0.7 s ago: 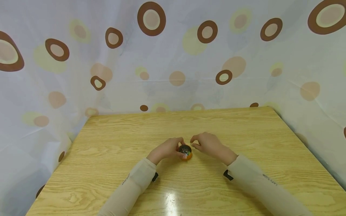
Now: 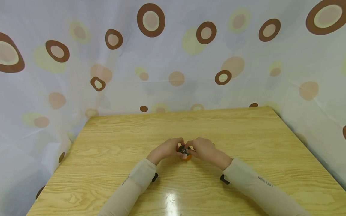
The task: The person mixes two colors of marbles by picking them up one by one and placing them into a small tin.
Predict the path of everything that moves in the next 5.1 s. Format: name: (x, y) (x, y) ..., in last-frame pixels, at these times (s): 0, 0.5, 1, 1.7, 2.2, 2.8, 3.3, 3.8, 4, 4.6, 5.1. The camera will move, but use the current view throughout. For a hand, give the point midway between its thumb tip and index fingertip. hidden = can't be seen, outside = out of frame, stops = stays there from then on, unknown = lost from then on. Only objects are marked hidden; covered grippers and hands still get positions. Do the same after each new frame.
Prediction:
green glass marble: (212, 145) (212, 145) (212, 145) (212, 145) (212, 145) (213, 144) (213, 144) (210, 140) (207, 139) (195, 140) (187, 146)
right hand: (190, 149) (189, 148) (195, 143) (210, 140) (216, 142) (214, 143) (215, 143) (212, 139) (209, 139) (198, 140) (191, 145)

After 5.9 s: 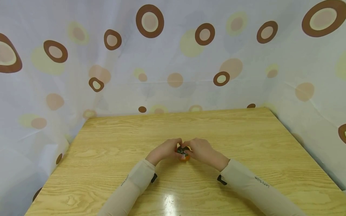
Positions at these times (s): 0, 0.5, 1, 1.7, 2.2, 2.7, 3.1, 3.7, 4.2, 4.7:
right hand: (187, 149) (192, 145) (199, 141) (207, 140) (210, 140) (210, 141) (210, 142) (211, 143) (210, 140) (207, 140)

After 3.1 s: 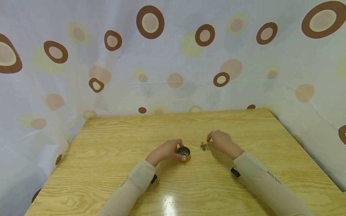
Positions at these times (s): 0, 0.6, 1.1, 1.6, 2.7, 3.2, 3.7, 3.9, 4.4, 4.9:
green glass marble: (208, 144) (209, 144) (208, 143) (204, 141) (190, 146) (186, 149) hidden hidden hidden hidden
right hand: (210, 142) (211, 143) (210, 140) (207, 140) (194, 145) (190, 148) (188, 150) (189, 149) (193, 146) (197, 142)

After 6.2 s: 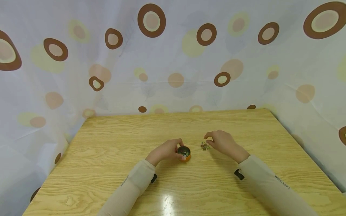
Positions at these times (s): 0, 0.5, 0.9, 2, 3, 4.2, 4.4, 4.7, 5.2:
green glass marble: (208, 148) (208, 148) (208, 147) (208, 145) (195, 145) hidden hidden hidden hidden
right hand: (208, 139) (210, 144) (211, 146) (211, 144) (198, 144) (190, 149) (190, 148) (193, 146) (197, 141)

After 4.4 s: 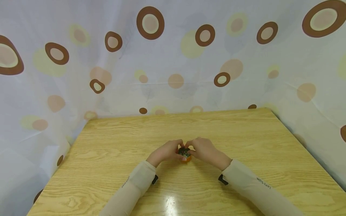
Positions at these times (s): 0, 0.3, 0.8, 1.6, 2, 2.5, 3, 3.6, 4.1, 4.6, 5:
brown glass marble: (205, 149) (205, 149) (205, 149) (205, 149) (205, 149) (205, 149) (205, 149) (204, 148) (196, 146) (191, 147) (188, 149)
right hand: (191, 149) (193, 147) (197, 142) (203, 140) (206, 143) (207, 147) (207, 149) (206, 148) (199, 145) (194, 146) (191, 148)

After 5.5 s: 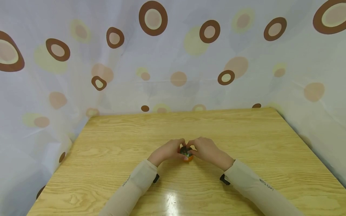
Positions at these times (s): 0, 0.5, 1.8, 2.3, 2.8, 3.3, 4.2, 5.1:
brown glass marble: (205, 146) (205, 146) (205, 146) (205, 146) (205, 146) (205, 147) (196, 145) (189, 151)
right hand: (192, 148) (196, 143) (207, 139) (207, 144) (208, 146) (208, 147) (199, 145) (193, 152)

